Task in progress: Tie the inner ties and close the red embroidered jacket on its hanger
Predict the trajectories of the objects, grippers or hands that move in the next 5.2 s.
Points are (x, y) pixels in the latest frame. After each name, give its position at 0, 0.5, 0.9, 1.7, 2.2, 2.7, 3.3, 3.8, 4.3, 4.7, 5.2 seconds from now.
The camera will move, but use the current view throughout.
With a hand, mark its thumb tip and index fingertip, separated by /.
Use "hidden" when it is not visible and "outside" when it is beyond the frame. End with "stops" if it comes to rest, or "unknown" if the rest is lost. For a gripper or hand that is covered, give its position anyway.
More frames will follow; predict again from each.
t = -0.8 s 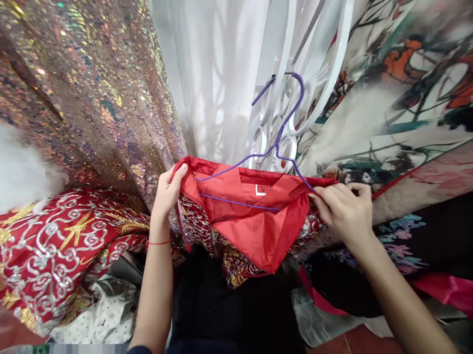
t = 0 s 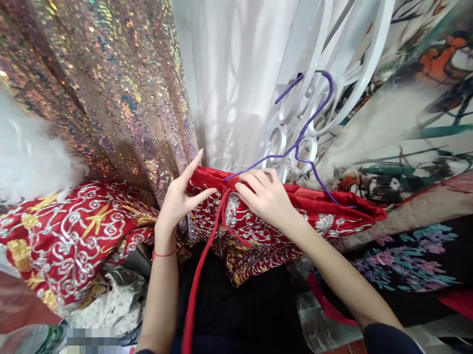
red embroidered skirt: (262, 231) (261, 233) (261, 228) (267, 230) (272, 234) (275, 234) (270, 235) (263, 235) (268, 231) (264, 230) (263, 229)
left hand: (215, 189)/(210, 162) (222, 179)/(220, 181) (224, 191)/(218, 189) (220, 180)/(226, 176) (224, 185)/(229, 185) (239, 193)/(237, 193) (244, 169)/(225, 181) (224, 101)/(226, 127) (223, 195)/(222, 185) (224, 178)/(224, 177) (230, 171)/(224, 170)
right hand: (241, 186)/(240, 191) (236, 174)/(232, 177) (233, 171)/(233, 175) (237, 173)/(233, 177) (236, 175)/(236, 179) (239, 175)/(236, 180) (237, 177)/(234, 181) (236, 176)/(232, 180) (236, 176)/(232, 180) (238, 169)/(232, 174) (233, 169)/(227, 169)

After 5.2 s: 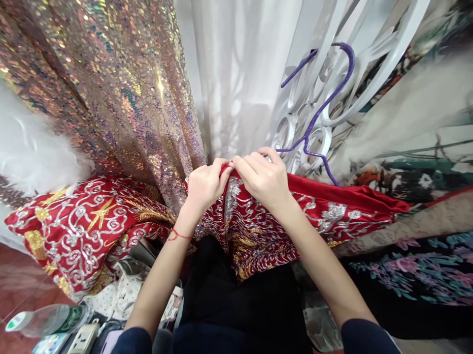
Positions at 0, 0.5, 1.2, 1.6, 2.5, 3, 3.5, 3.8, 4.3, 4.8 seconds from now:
red embroidered skirt: (266, 228) (290, 213) (273, 214) (273, 215) (286, 219) (283, 220) (277, 222) (264, 220) (270, 216) (266, 209)
left hand: (232, 167)/(227, 166) (243, 177)/(233, 176) (243, 180)/(234, 178) (244, 183)/(233, 180) (241, 193)/(235, 173) (216, 232)/(214, 237) (223, 231)/(225, 235) (212, 205)/(208, 204) (202, 162)/(205, 168) (191, 163)/(196, 168)
right hand: (234, 164)/(229, 165) (249, 215)/(240, 211) (221, 221)/(222, 228) (220, 222)/(222, 226) (218, 231)/(218, 235) (214, 229)/(213, 235) (216, 198)/(215, 207) (314, 235)/(308, 230) (383, 201)/(369, 204) (371, 171)/(372, 166)

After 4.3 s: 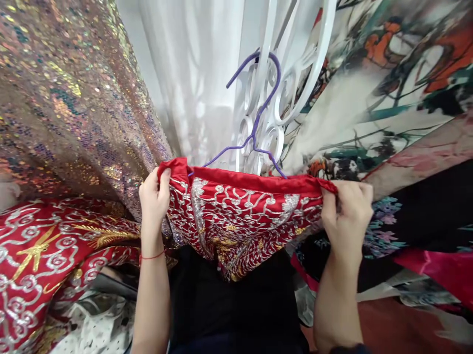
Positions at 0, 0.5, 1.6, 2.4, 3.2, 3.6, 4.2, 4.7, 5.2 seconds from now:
red embroidered skirt: (244, 216) (239, 210) (245, 217) (242, 219) (236, 217) (253, 215) stops
left hand: (170, 171)/(174, 177) (156, 174)/(164, 178) (168, 224)/(157, 218) (192, 221)/(194, 229) unknown
right hand: (328, 189)/(319, 193) (317, 165)/(317, 160) (190, 216)/(193, 230) (185, 206)/(184, 217) (175, 223)/(154, 207) (211, 250)/(190, 251) (218, 235)/(218, 236) (205, 249)/(204, 253) (202, 243)/(199, 244)

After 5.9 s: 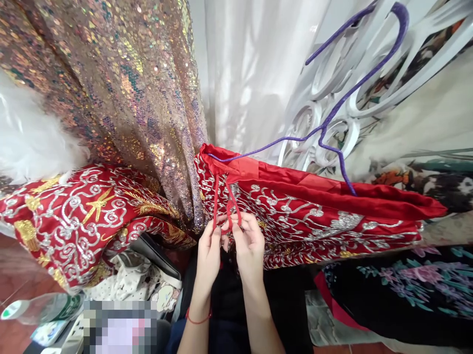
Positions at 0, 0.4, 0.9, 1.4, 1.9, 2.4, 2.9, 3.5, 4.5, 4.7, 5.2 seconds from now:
red embroidered skirt: (292, 216) (291, 217) (291, 214) (289, 213) (292, 211) (291, 223) (302, 230) stops
left hand: (220, 226)/(226, 220) (219, 229)/(227, 232) (227, 228)/(233, 228) (224, 224)/(227, 221) (194, 177)/(199, 176) (217, 183)/(220, 177) (202, 156)/(206, 155) (207, 179)/(216, 184) (235, 201)/(230, 200) (231, 191)/(226, 197) (212, 164)/(210, 169)
right hand: (232, 222)/(230, 219) (230, 224)/(232, 218) (232, 230)/(235, 222) (237, 231)/(235, 240) (286, 232)/(274, 236) (221, 187)/(219, 188) (258, 168)/(247, 172) (255, 179)/(244, 179) (230, 191)/(221, 188) (229, 185)/(222, 179) (252, 174)/(247, 174)

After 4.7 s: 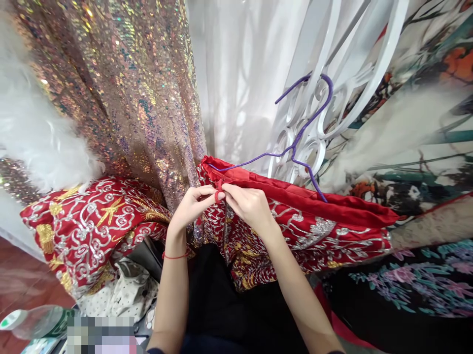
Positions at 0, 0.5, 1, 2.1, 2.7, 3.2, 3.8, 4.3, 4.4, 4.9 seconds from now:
red embroidered skirt: (288, 228) (290, 231) (294, 230) (298, 230) (293, 226) (299, 226) (286, 226) (289, 227) (287, 227) (285, 225)
left hand: (226, 198)/(222, 204) (210, 176)/(209, 180) (203, 171)/(203, 173) (206, 171)/(207, 172) (200, 159)/(200, 159) (205, 164)/(203, 164) (198, 170)/(197, 176) (204, 166)/(203, 171) (205, 167)/(203, 171) (206, 168)/(206, 178)
right hand: (225, 193)/(219, 189) (244, 184)/(240, 184) (258, 186)/(255, 187) (257, 192)/(256, 194) (244, 186)/(244, 198) (259, 179)/(257, 191) (226, 196)/(227, 202) (243, 206)/(239, 212) (235, 202)/(233, 197) (220, 197)/(225, 207)

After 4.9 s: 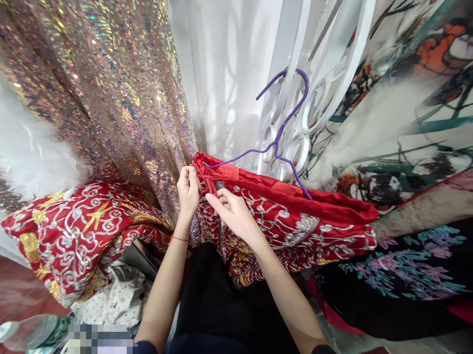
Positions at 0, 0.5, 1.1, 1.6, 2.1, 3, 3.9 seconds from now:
red embroidered skirt: (273, 221) (278, 225) (265, 224) (257, 218) (252, 224) (271, 238) (271, 238)
red and gold embroidered jacket: (78, 234) (78, 234) (78, 234) (78, 234) (78, 234) (73, 235) (160, 246)
left hand: (194, 168)/(195, 178) (191, 164)/(194, 173) (200, 159)/(201, 162) (190, 161)/(191, 170) (195, 184)/(191, 172) (73, 299)/(56, 267) (133, 167)/(124, 187)
right hand: (208, 197)/(215, 207) (236, 181)/(233, 194) (341, 212)/(359, 209) (343, 184)/(342, 197) (316, 204)/(333, 188) (62, 285)/(76, 273) (163, 192)/(178, 192)

